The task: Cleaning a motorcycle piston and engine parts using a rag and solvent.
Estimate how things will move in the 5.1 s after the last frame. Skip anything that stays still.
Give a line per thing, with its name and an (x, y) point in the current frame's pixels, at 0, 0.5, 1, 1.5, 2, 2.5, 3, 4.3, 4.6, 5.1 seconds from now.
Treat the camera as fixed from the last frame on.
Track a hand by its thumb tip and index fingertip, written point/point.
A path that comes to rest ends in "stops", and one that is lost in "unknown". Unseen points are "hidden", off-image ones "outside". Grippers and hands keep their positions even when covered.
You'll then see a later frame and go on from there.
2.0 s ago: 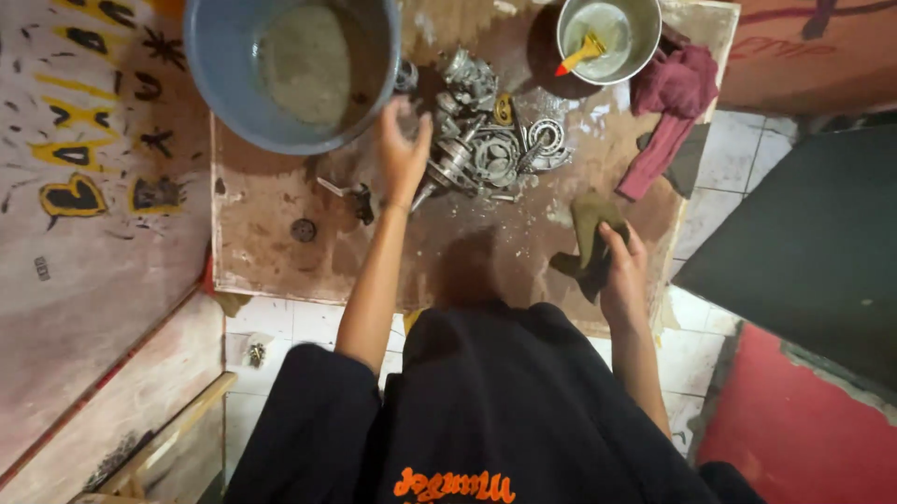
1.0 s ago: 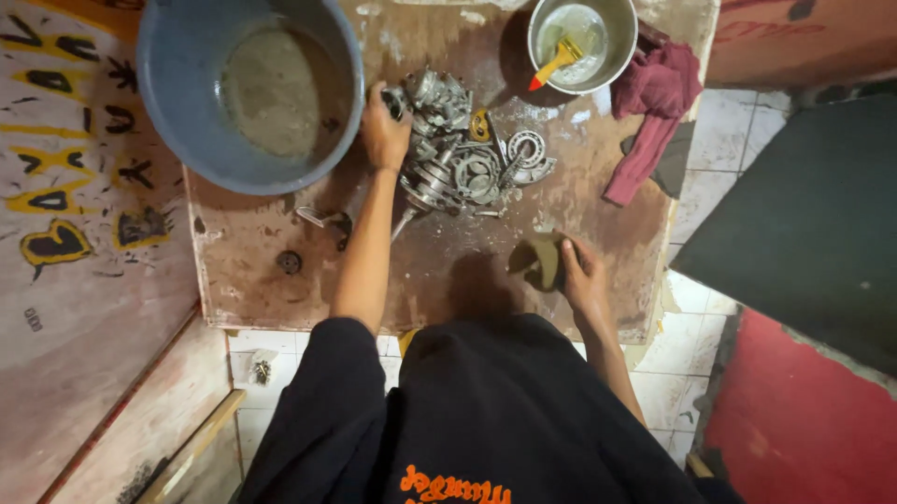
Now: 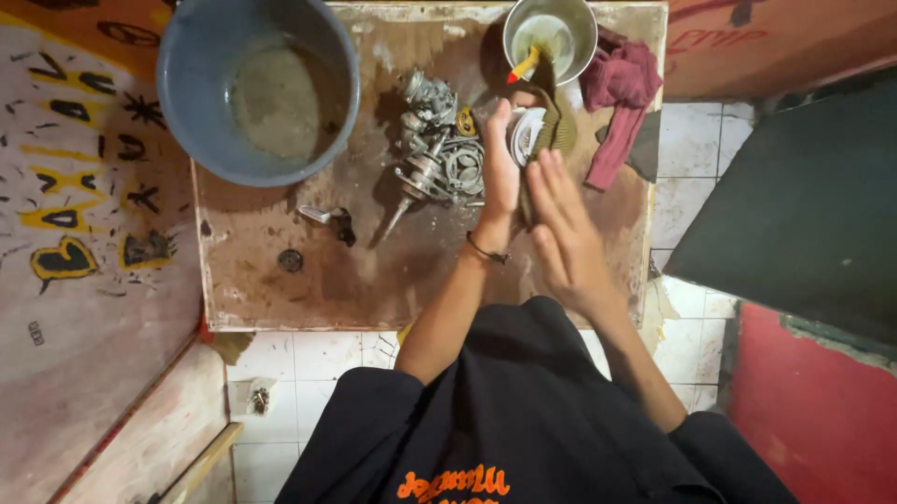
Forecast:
silver motorcycle piston: (526, 134) (534, 157) (546, 157) (548, 157) (555, 162) (538, 125) (511, 75) (501, 191) (530, 153) (521, 152)
olive green rag: (555, 129) (593, 167) (576, 210) (645, 177) (633, 191) (570, 146) (571, 104) (593, 158) (620, 145) (584, 183)
left hand: (503, 108)/(534, 109) (505, 119)/(558, 145) (511, 120)/(551, 129) (511, 123)/(554, 132) (515, 128)/(561, 142) (501, 93)/(550, 107) (471, 43)/(540, 48) (432, 146)/(507, 142) (466, 105)/(543, 131) (469, 98)/(547, 129)
right hand: (542, 219)/(545, 159) (560, 203)/(602, 138) (566, 200)/(578, 190) (685, 175)/(685, 181) (644, 211)/(656, 171) (548, 241)/(537, 181) (505, 221)/(534, 138) (540, 291)/(526, 251) (568, 289)/(546, 211) (537, 286)/(521, 236)

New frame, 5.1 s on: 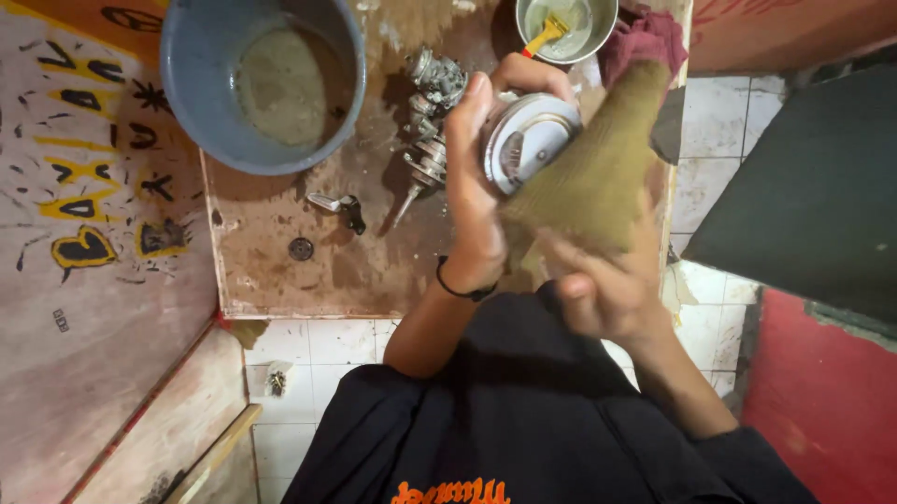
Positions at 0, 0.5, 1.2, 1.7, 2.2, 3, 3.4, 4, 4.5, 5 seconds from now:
silver motorcycle piston: (530, 143) (517, 175) (523, 190) (549, 205) (560, 226) (549, 196) (528, 177) (504, 156) (494, 141) (479, 118)
olive green rag: (598, 175) (599, 201) (612, 202) (624, 188) (637, 209) (610, 149) (567, 146) (525, 100) (533, 130) (610, 210)
left hand: (474, 85)/(558, 118) (471, 150)/(523, 141) (446, 138)/(539, 159) (479, 166)/(566, 175) (475, 203)/(569, 187) (488, 149)/(572, 157) (549, 157)/(564, 109) (485, 142)/(485, 94) (478, 150)/(503, 111) (404, 76)/(490, 71)
right hand: (546, 286)/(531, 231) (558, 312)/(535, 253) (587, 299)/(605, 213) (595, 230)/(622, 214) (625, 236)/(629, 232) (609, 191)/(612, 186) (560, 196)/(550, 179) (545, 226)/(531, 176) (534, 266)/(526, 209) (638, 196)/(623, 167)

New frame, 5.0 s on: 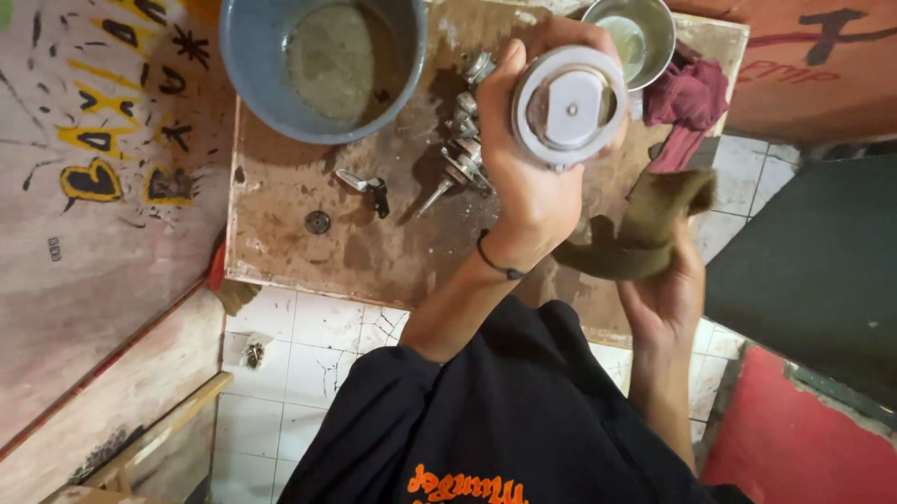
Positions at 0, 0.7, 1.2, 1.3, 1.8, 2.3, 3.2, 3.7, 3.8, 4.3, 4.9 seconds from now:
silver motorcycle piston: (569, 106) (578, 152) (581, 162) (586, 177) (577, 176) (578, 176) (544, 170) (551, 174) (552, 170) (567, 172) (577, 219)
olive green rag: (648, 227) (679, 187) (630, 184) (643, 192) (625, 197) (629, 183) (577, 222) (718, 178) (723, 178) (601, 211) (622, 248)
left hand: (505, 50)/(593, 61) (503, 98)/(618, 118) (506, 116)/(604, 130) (503, 137)/(604, 132) (486, 134)/(594, 135) (491, 132)/(590, 140) (470, 125)/(564, 130) (488, 111)/(585, 144) (484, 115)/(581, 149) (493, 136)/(576, 135) (511, 180)/(605, 195)
right hand: (679, 217)/(668, 187) (718, 218)/(708, 180) (613, 205)/(645, 167) (638, 211)/(656, 182) (650, 214)/(650, 187) (652, 195)/(652, 168) (601, 230)/(595, 210) (822, 184)/(781, 149) (823, 193)/(790, 137) (611, 214)/(619, 167) (643, 248)/(650, 228)

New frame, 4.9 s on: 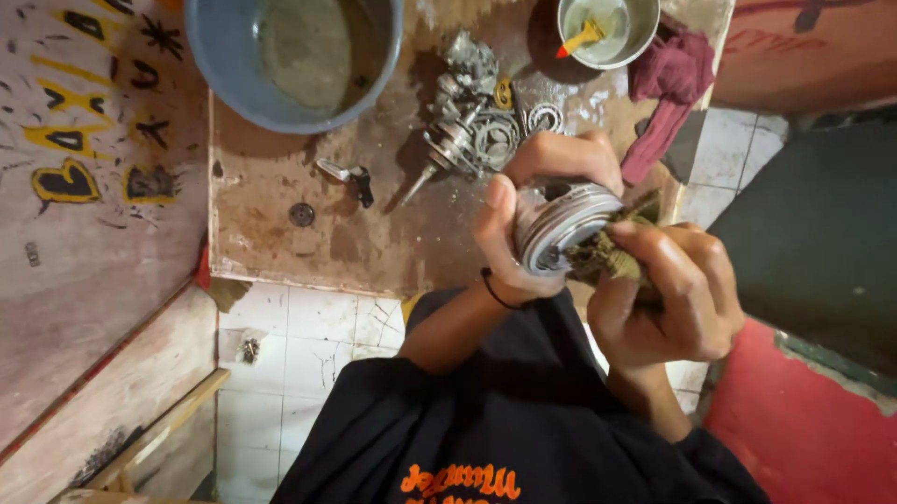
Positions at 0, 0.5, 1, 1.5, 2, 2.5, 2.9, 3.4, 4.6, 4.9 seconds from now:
silver motorcycle piston: (563, 227) (578, 225) (556, 216) (533, 197) (536, 201) (558, 217) (542, 213) (555, 234) (580, 226) (591, 230)
olive green rag: (611, 252) (634, 247) (602, 244) (558, 253) (561, 240) (589, 249) (571, 256) (601, 262) (624, 244) (642, 239)
left hand: (493, 189)/(591, 200) (519, 185)/(611, 196) (498, 179)/(588, 190) (454, 162)/(558, 162) (463, 169)/(555, 168) (502, 183)/(584, 186) (471, 176)/(563, 181) (471, 218)/(578, 186) (538, 204)/(619, 200) (539, 197)/(621, 201)
right hand: (632, 251)/(639, 231) (651, 255)/(655, 222) (630, 244)/(622, 216) (578, 264)/(572, 217) (589, 251)/(584, 214) (612, 253)/(611, 220) (601, 259)/(593, 223) (627, 267)/(613, 238) (658, 253)/(645, 223) (670, 253)/(658, 231)

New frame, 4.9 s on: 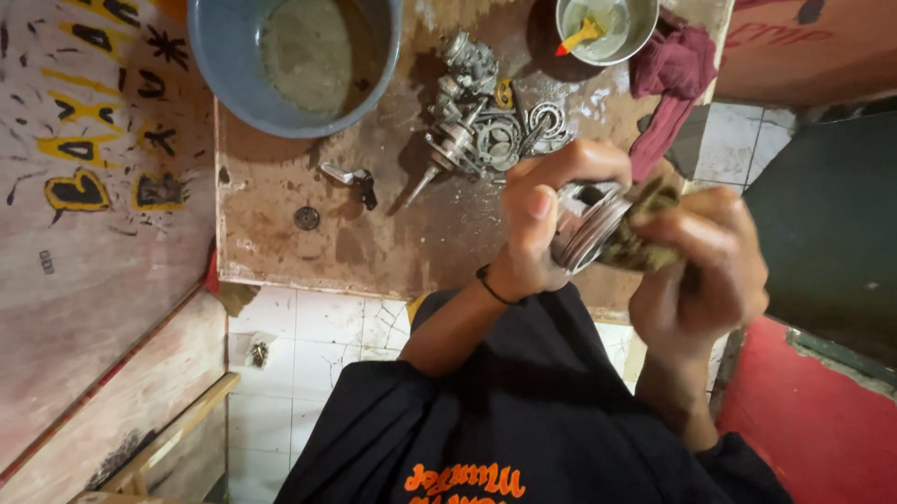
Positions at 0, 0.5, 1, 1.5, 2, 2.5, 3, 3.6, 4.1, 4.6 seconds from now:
silver motorcycle piston: (587, 224) (594, 216) (592, 216) (596, 214) (600, 217) (602, 187) (557, 201) (577, 220) (587, 210) (577, 165)
olive green rag: (641, 232) (651, 226) (648, 213) (646, 214) (631, 236) (608, 224) (606, 198) (636, 235) (659, 238) (611, 153)
left hand: (533, 191)/(618, 195) (543, 191)/(622, 189) (549, 189)/(624, 186) (552, 187)/(624, 182) (557, 188)/(627, 179) (559, 169)/(621, 173) (505, 153)/(581, 160) (531, 176)/(611, 193) (538, 158)/(615, 186) (534, 137)/(592, 148)
right hand: (669, 247)/(656, 224) (659, 235)/(657, 216) (671, 212)/(671, 198) (668, 215)/(667, 194) (665, 216)/(656, 211) (617, 235)/(611, 211) (630, 222)/(623, 180) (652, 241)/(639, 214) (658, 233)/(718, 189) (623, 201)/(626, 167)

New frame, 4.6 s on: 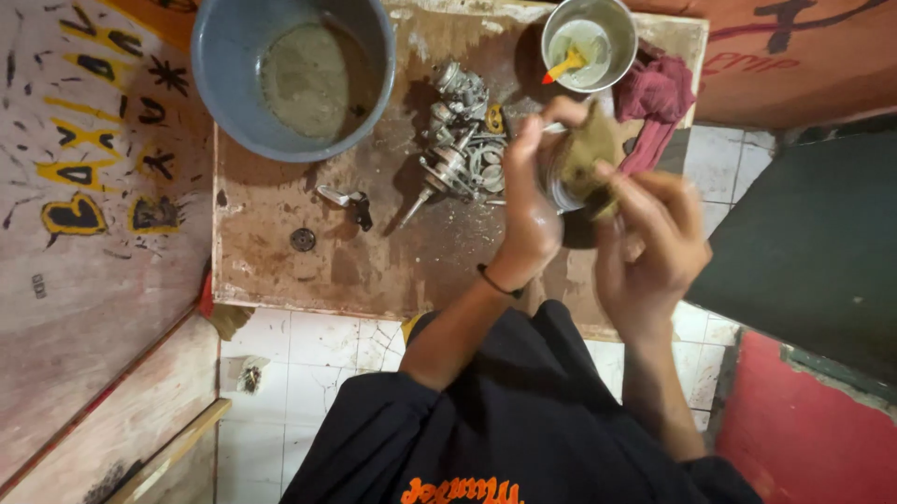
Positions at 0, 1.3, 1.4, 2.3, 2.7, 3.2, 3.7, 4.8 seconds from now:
silver motorcycle piston: (559, 174) hidden hidden (572, 86) (584, 147) (574, 151) (579, 189) (565, 182)
olive green rag: (590, 161) (637, 99) (634, 97) (590, 128) (680, 164) (607, 190) (605, 231) (651, 186)
left hand: (519, 148)/(574, 158) (565, 127)/(561, 133) (574, 121)/(568, 118) (531, 72)/(584, 68) (538, 91)/(609, 141) (517, 110)/(587, 123) (535, 178)/(593, 138) (501, 145)/(579, 152)
right hand: (604, 207)/(605, 174) (670, 74)/(671, 69) (653, 91)/(658, 75) (587, 168)/(601, 161) (729, 170)/(722, 163) (608, 205)/(633, 160) (633, 231)/(636, 187) (650, 177)/(657, 149)

